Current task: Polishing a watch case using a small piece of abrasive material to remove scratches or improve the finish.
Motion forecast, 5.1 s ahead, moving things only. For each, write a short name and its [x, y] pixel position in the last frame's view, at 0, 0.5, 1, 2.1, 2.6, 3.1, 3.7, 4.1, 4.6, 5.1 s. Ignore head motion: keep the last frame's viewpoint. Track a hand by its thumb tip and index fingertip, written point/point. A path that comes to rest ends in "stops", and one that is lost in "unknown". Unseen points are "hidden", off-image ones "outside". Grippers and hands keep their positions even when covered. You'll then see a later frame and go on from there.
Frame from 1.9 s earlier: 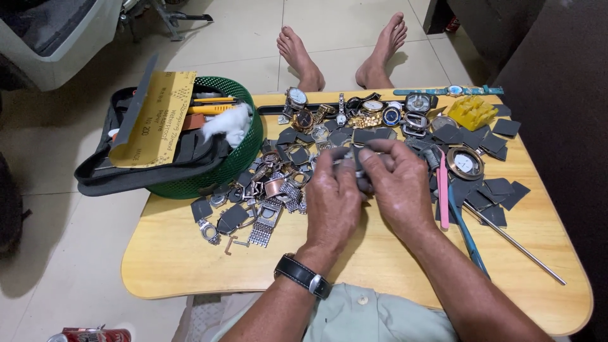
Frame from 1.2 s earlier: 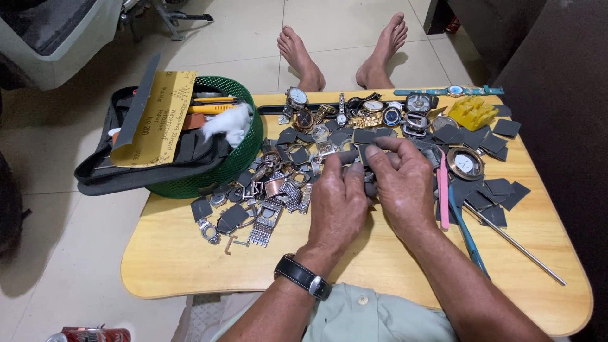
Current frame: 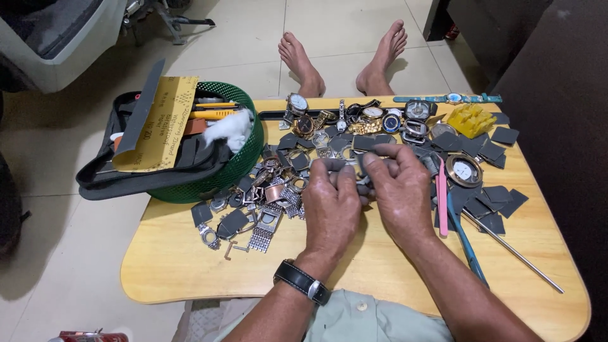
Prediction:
left hand: [345, 168]/[345, 160] [335, 166]/[339, 158] [347, 171]/[353, 166] [349, 170]/[353, 165] [341, 171]/[348, 161] [348, 172]/[357, 165] [346, 170]/[353, 164] [349, 171]/[354, 166] [346, 170]/[350, 167] [355, 176]/[356, 164]
right hand: [372, 157]/[375, 149] [362, 161]/[365, 153] [368, 157]/[372, 150] [367, 159]/[372, 152] [360, 165]/[367, 155] [368, 157]/[374, 148] [364, 162]/[369, 151] [369, 159]/[374, 148] [363, 161]/[371, 149] [372, 156]/[378, 145]

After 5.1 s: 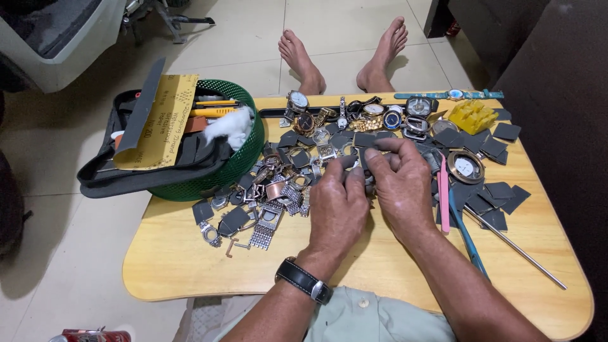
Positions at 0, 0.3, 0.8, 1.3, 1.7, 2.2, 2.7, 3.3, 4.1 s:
silver metal watch case: [359, 169] [357, 169] [359, 168] [348, 166] [349, 167] [347, 168] [346, 165] [351, 171] [355, 173]
small dark gray sandpaper piece: [366, 160] [363, 161] [365, 160] [359, 169] [356, 169] [357, 173] [354, 177] [358, 171] [361, 168]
left hand: [355, 173]/[356, 161] [348, 169]/[354, 159] [353, 171]/[356, 158] [342, 165]/[346, 153] [337, 165]/[345, 155] [338, 164]/[343, 154] [334, 165]/[340, 156] [339, 166]/[339, 151] [343, 165]/[341, 147]
right hand: [372, 153]/[378, 142] [370, 158]/[375, 142] [371, 157]/[373, 141] [361, 160]/[365, 150] [359, 160]/[365, 152] [362, 165]/[363, 149] [355, 168]/[360, 154] [360, 164]/[366, 148] [362, 163]/[370, 146]

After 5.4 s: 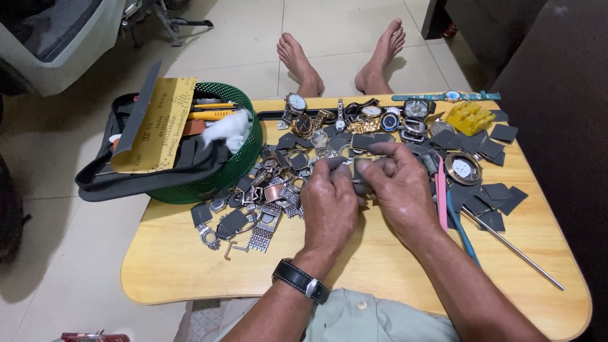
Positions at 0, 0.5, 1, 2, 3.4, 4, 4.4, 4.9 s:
left hand: [340, 169]/[347, 162] [343, 169]/[352, 165] [343, 168]/[346, 155] [341, 169]/[341, 153] [348, 171]/[355, 171] [344, 169]/[353, 162] [347, 170]/[346, 157] [349, 173]/[360, 162]

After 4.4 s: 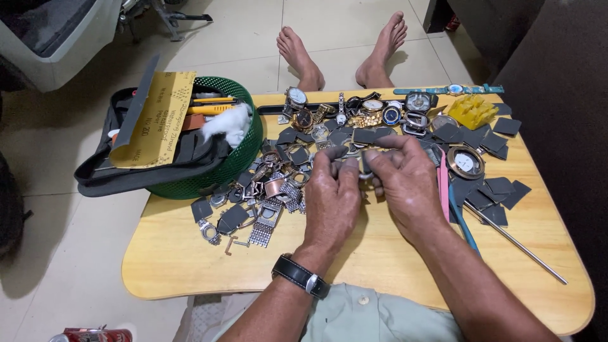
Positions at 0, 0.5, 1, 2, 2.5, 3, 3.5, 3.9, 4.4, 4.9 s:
small dark gray sandpaper piece: [367, 161] [364, 162] [359, 170] [359, 171] [364, 163] [361, 166] [358, 170] [357, 170] [356, 175] [364, 163]
left hand: [347, 164]/[346, 151] [349, 167]/[360, 156] [342, 163]/[338, 147] [340, 163]/[339, 151] [349, 166]/[349, 152] [342, 165]/[342, 151] [339, 163]/[342, 149] [341, 164]/[340, 148] [332, 163]/[333, 149] [344, 164]/[350, 159]
right hand: [370, 154]/[379, 141] [367, 154]/[377, 145] [363, 163]/[372, 147] [359, 165]/[369, 146] [366, 153]/[373, 146] [363, 160]/[372, 145] [361, 164]/[371, 148] [358, 162]/[365, 149] [357, 169]/[363, 150] [369, 157]/[377, 144]

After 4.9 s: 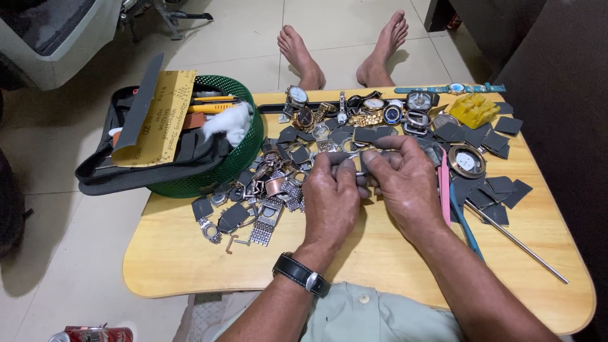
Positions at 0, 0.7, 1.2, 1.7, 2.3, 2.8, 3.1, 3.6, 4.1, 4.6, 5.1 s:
silver metal watch case: [357, 168] [357, 172] [363, 172] [360, 170] [366, 173] [361, 171] [364, 172] [359, 169] [367, 171] [357, 170] [369, 174]
left hand: [346, 163]/[351, 158] [341, 162]/[343, 149] [352, 175]/[350, 149] [346, 174]/[343, 148] [353, 174]/[352, 150] [348, 168]/[344, 148] [351, 169]/[348, 147] [346, 169]/[344, 146] [351, 172]/[350, 147] [343, 165]/[337, 144] [354, 166]/[352, 146]
right hand: [370, 156]/[379, 143] [359, 166]/[366, 150] [369, 153]/[378, 145] [366, 156]/[375, 144] [370, 153]/[374, 145] [368, 157]/[374, 145] [367, 154]/[367, 145] [368, 158]/[373, 148] [363, 154]/[373, 145] [361, 161]/[369, 147] [364, 153]/[371, 148]

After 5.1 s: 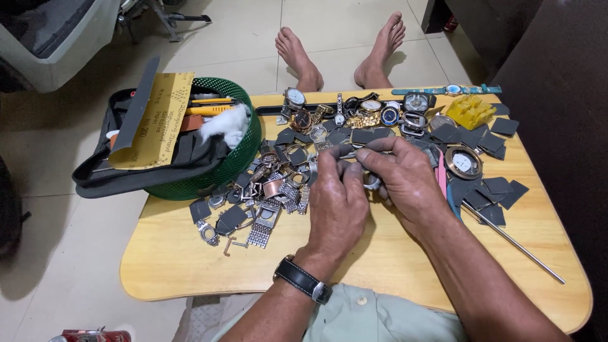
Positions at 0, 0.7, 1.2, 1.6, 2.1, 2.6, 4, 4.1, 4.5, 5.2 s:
silver metal watch case: [366, 175] [352, 168] [357, 171] [350, 168] [371, 178] [365, 173] stops
small dark gray sandpaper piece: [362, 161] [363, 174] [364, 168] [359, 173] [366, 160] [364, 161] [361, 163] [362, 164] [366, 161] [367, 159]
left hand: [351, 167]/[349, 147] [341, 163]/[336, 148] [344, 163]/[342, 150] [336, 163]/[335, 151] [359, 165]/[359, 152] [351, 167]/[352, 154] [346, 167]/[349, 151] [345, 166]/[347, 149] [350, 168]/[354, 154] [350, 170]/[357, 164]
right hand: [361, 154]/[368, 148] [359, 165]/[367, 145] [361, 158]/[366, 148] [356, 164]/[365, 148] [366, 148]/[369, 150] [366, 154]/[373, 145] [361, 156]/[367, 145] [363, 158]/[367, 146] [368, 153]/[375, 142] [373, 152]/[380, 142]

